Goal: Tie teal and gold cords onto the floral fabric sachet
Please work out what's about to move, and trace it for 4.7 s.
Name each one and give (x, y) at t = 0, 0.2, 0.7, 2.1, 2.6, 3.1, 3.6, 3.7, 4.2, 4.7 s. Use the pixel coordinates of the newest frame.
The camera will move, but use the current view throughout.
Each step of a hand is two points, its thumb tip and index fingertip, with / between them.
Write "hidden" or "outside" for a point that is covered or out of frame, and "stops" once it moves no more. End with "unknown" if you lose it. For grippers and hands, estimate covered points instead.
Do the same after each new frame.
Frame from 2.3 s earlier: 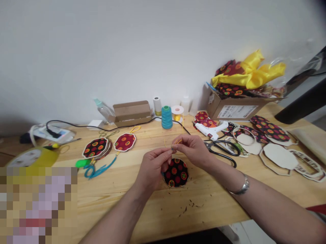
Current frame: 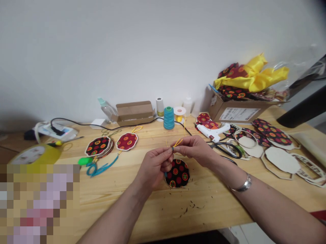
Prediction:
left hand: (174, 149)/(176, 155) (174, 149)/(176, 154) (173, 149)/(174, 143) (169, 147)/(171, 150) stops
right hand: (174, 149)/(172, 150) (174, 149)/(173, 149) (176, 145)/(175, 148) (173, 148)/(174, 153) (175, 143)/(175, 150) (174, 146)/(177, 152) (173, 152)/(169, 156) stops

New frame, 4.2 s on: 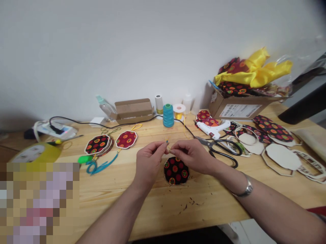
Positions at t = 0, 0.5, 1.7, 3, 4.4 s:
gold cord loop with teal threads: (168, 142) (169, 142) (178, 149) (169, 142) (170, 143)
left hand: (167, 144)/(169, 148) (168, 144)/(169, 149) (176, 152)/(179, 153) (167, 144)/(169, 148) (169, 145)/(170, 148)
right hand: (172, 150)/(170, 155) (172, 150)/(168, 154) (177, 145)/(178, 147) (171, 154)/(175, 160) (175, 151)/(175, 155)

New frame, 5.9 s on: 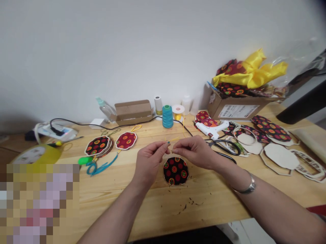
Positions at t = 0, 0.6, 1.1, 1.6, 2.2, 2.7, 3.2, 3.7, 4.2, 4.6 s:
gold cord loop with teal threads: (169, 143) (167, 142) (172, 144) (173, 146) (166, 141) (179, 154) (175, 147) (173, 146) (171, 145) (169, 145)
left hand: (168, 144)/(169, 147) (167, 143)/(169, 146) (170, 146)/(172, 148) (172, 147)/(173, 151) (166, 143)/(166, 146) (178, 154)/(181, 158) (174, 149)/(175, 153) (171, 148)/(173, 154) (169, 147)/(171, 152) (168, 147)/(170, 152)
right hand: (174, 150)/(173, 156) (171, 155)/(176, 163) (172, 145)/(170, 144) (175, 142)/(172, 138) (172, 151)/(173, 156) (178, 144)/(179, 149) (175, 147)/(176, 150) (173, 154)/(174, 158) (175, 159)/(176, 163) (174, 161)/(176, 166)

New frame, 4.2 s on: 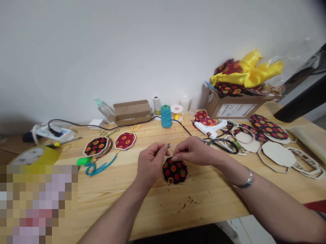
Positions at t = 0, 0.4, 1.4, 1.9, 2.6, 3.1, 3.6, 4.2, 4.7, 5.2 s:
gold cord loop with teal threads: (169, 144) (168, 144) (180, 155) (172, 144) (170, 144) (170, 144) (171, 143) (171, 143) (172, 144) (166, 142)
left hand: (167, 147)/(169, 151) (167, 146)/(169, 151) (178, 157)/(182, 163) (170, 147)/(172, 151) (169, 146)/(170, 151) (169, 146)/(171, 151) (169, 147)/(172, 151) (171, 149)/(171, 140) (170, 148)/(173, 150) (165, 143)/(167, 145)
right hand: (173, 158)/(175, 162) (172, 160)/(175, 165) (177, 148)/(180, 154) (171, 149)/(171, 151) (171, 144)/(171, 146) (172, 146)/(170, 145) (170, 146)/(171, 147) (172, 144)/(174, 148) (172, 144)/(175, 148) (169, 147)/(166, 151)

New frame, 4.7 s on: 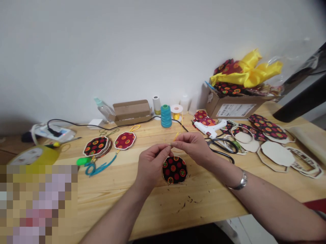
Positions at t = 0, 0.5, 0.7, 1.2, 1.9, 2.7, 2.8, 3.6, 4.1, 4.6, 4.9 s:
gold cord loop with teal threads: (172, 144) (166, 141) (165, 141) (166, 142) (170, 147) (170, 144) (168, 143) (167, 143) (171, 150) (170, 144) (168, 142)
left hand: (170, 148)/(173, 150) (165, 143)/(167, 145) (164, 143)/(166, 146) (166, 144)/(167, 147) (169, 149)/(173, 147) (168, 146)/(170, 148) (167, 145)/(169, 148) (166, 145)/(167, 147) (173, 151)/(177, 151) (168, 146)/(170, 148) (166, 145)/(169, 148)
right hand: (172, 143)/(175, 148) (169, 147)/(166, 151) (171, 149)/(166, 152) (172, 151)/(168, 154) (175, 152)/(174, 154) (172, 146)/(173, 152) (172, 147)/(171, 152) (176, 153)/(170, 155) (177, 150)/(175, 152) (174, 145)/(175, 151) (173, 148)/(171, 153)

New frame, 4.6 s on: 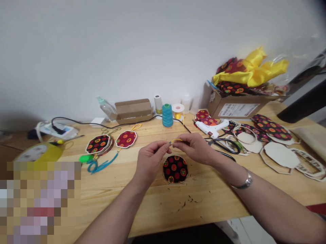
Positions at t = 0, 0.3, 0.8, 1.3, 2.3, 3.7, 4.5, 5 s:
gold cord loop with teal threads: (171, 143) (169, 142) (170, 143) (178, 150) (172, 144) (171, 147) (169, 142) (169, 142)
left hand: (169, 145)/(171, 148) (167, 144)/(169, 147) (168, 145)/(170, 147) (177, 152)/(179, 154) (170, 147)/(172, 148) (172, 150)/(176, 151) (166, 144)/(169, 148) (166, 144)/(169, 148)
right hand: (174, 144)/(176, 150) (173, 147)/(171, 152) (176, 150)/(172, 154) (178, 145)/(175, 148) (173, 149)/(171, 154) (177, 151)/(176, 152) (173, 148)/(176, 155) (177, 151)/(173, 155)

